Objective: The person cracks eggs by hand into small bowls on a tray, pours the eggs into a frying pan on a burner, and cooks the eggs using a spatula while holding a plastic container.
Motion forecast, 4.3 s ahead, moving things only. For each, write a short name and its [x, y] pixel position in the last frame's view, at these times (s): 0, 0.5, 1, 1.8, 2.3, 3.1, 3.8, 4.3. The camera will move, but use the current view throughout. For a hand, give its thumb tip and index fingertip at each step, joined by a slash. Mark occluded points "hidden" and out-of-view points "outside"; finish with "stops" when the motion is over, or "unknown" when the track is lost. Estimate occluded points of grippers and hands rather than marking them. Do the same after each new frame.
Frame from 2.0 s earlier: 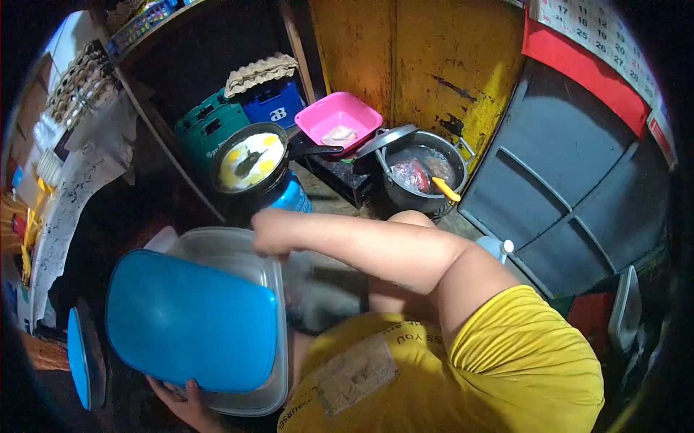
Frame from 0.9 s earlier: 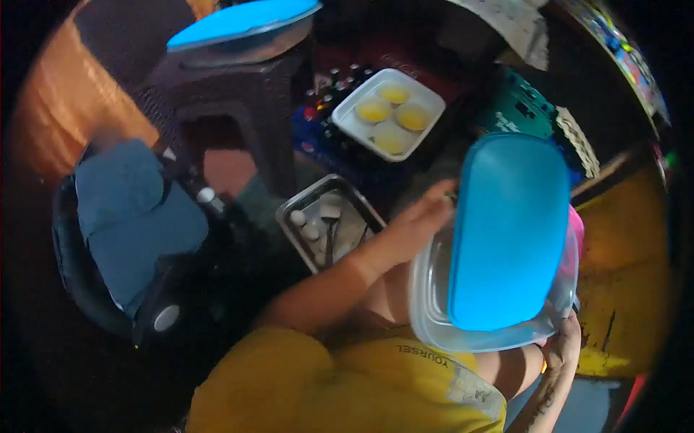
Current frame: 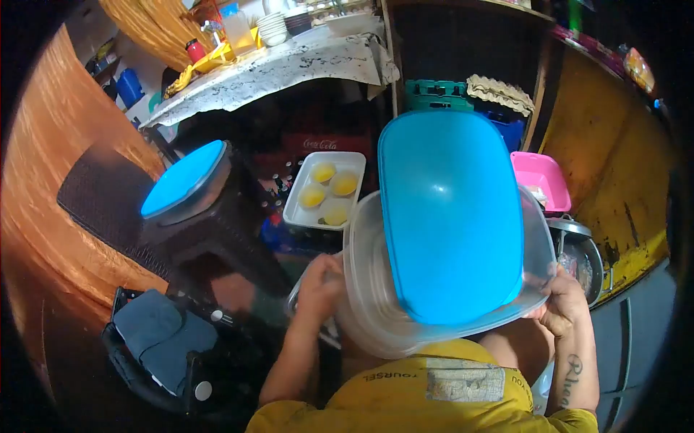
clear plastic container with loose blue lid: [450, 240] [451, 200] [249, 150] [182, 163] [176, 162] stops
clear plastic container without lid: [425, 284] [311, 214] [333, 253] [314, 260] [315, 236] [513, 158] [569, 168] [590, 196]
metal spatula with purple handle: hidden hidden hidden hidden hidden [331, 308] [301, 315] [395, 173]
left hand: [341, 282]/[339, 274] [265, 261]/[254, 258] [281, 275]/[276, 268] [277, 273]/[272, 264] [279, 272]/[272, 266] [348, 337]/[335, 329] [334, 344]/[327, 340] [385, 246]/[378, 245]
right hand: [543, 286]/[537, 259] [568, 242]/[551, 218] [312, 184]/[315, 165] [182, 146]/[195, 152] [326, 148]/[346, 119] [556, 240]/[546, 205] [584, 244]/[595, 222] [601, 247]/[605, 243]

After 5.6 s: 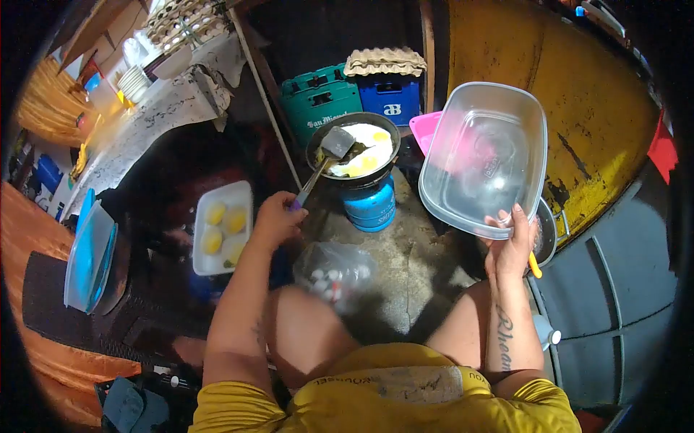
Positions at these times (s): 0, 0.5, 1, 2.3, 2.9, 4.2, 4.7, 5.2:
metal spatula with purple handle: [319, 171] [320, 168] [323, 168] [321, 151] [293, 159] [297, 169] [301, 177] [296, 167]
left hand: [305, 212]/[296, 199] [301, 202]/[296, 195] [300, 202]/[296, 196] [308, 205]/[296, 186] [294, 219]/[280, 206] [282, 219]/[272, 202] [272, 213]/[270, 193] [270, 208]/[266, 187]
right hand: [518, 206]/[520, 203] [519, 204]/[521, 202] [517, 202]/[519, 201] [518, 203]/[518, 202] [517, 205]/[514, 210] [510, 202]/[504, 206] stops

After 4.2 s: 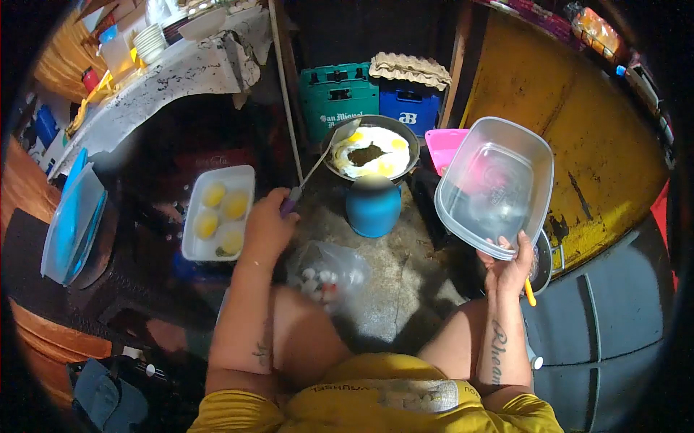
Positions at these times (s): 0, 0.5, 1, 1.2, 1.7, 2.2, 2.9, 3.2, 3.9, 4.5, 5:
metal spatula with purple handle: [319, 163] [324, 173] [319, 162] [326, 163] [319, 157] [320, 164] [323, 159] [326, 168] [329, 147] [328, 156] [333, 152]
left hand: [294, 214]/[286, 194] [287, 207]/[287, 185] [284, 201]/[282, 178] [287, 202]/[285, 179] [288, 194]/[287, 174] [287, 200]/[286, 175] [285, 189]/[284, 173] [284, 199]/[283, 179] [286, 176]/[287, 161] [292, 165]/[292, 164] [289, 172]/[296, 166]

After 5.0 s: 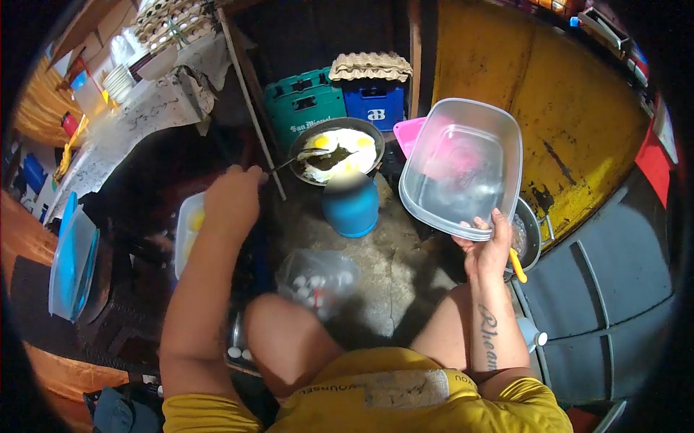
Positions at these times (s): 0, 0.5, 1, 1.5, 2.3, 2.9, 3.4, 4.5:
metal spatula with purple handle: [287, 162] [285, 173] [282, 166] [287, 170] [277, 163] [275, 181] [300, 184] [294, 178]
left hand: [250, 188]/[256, 181] [246, 204]/[249, 198] [247, 202]/[246, 187] [255, 204]/[253, 190] [259, 214]/[249, 197] [266, 235]/[254, 216] [277, 229]/[274, 209] [263, 231]/[263, 210]

